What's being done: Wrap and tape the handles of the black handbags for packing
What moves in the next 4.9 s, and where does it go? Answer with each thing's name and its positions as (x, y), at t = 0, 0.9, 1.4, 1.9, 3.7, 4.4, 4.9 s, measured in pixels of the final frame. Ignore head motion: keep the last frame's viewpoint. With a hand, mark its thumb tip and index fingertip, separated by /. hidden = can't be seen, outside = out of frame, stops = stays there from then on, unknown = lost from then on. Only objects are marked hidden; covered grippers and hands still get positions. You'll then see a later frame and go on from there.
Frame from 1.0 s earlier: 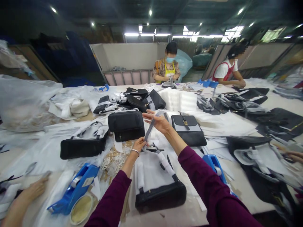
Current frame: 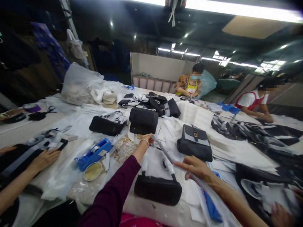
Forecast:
black bag strap in clear plastic sleeve: (182, 167) (168, 168) (163, 166) (159, 159) hidden (158, 138) (157, 143)
left hand: (152, 133)/(153, 134) (170, 146)/(167, 146) unknown
right hand: (185, 173)/(175, 162) (170, 193)/(161, 189) (161, 150)/(163, 150) (160, 140)/(159, 141) unknown

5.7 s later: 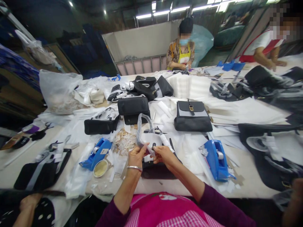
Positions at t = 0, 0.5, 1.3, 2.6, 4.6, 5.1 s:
black bag strap in clear plastic sleeve: (143, 131) (142, 134) (147, 131) (148, 131) (150, 138) (151, 139)
left hand: (147, 145)/(147, 144) (143, 147)/(145, 143) (145, 142)/(147, 137) (150, 140)/(151, 137) unknown
right hand: (153, 147)/(152, 153) (150, 150)/(144, 151) (151, 147)/(149, 149) (151, 151)/(151, 151) (150, 147)/(149, 145) (149, 146)/(150, 146)

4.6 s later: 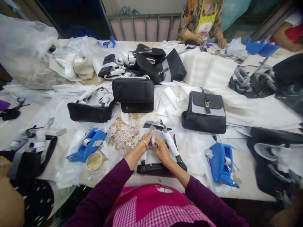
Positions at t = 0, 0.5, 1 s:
right hand: (153, 148)/(152, 147) (151, 146)/(152, 146) (153, 142)/(155, 143)

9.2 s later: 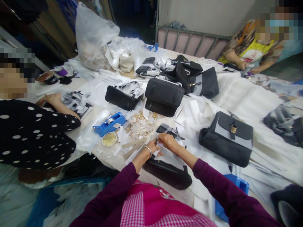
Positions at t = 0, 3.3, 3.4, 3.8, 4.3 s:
white foam wrapping piece: (156, 145) (162, 141) (162, 142) (162, 143) (160, 141)
left hand: (161, 139)/(163, 141) (164, 147)/(161, 142) stops
right hand: (161, 141)/(160, 143) outside outside (201, 200)/(204, 207) (162, 144)/(163, 145)

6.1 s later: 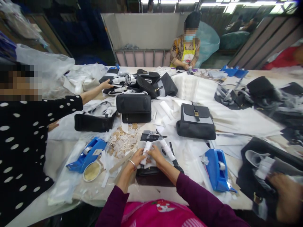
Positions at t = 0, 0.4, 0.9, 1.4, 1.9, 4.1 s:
black handbag with white padding: (159, 163) (159, 163) (159, 159) (162, 161) (160, 156) (155, 157)
left hand: (148, 155)/(146, 150) (134, 162)/(132, 159) (139, 158)/(140, 159) (154, 150)/(154, 145) (153, 141)/(150, 139) unknown
right hand: (147, 152)/(146, 147) (177, 147)/(175, 144) (166, 142)/(161, 136) (163, 141)/(160, 138) (164, 148)/(162, 141) (165, 171)/(159, 178)

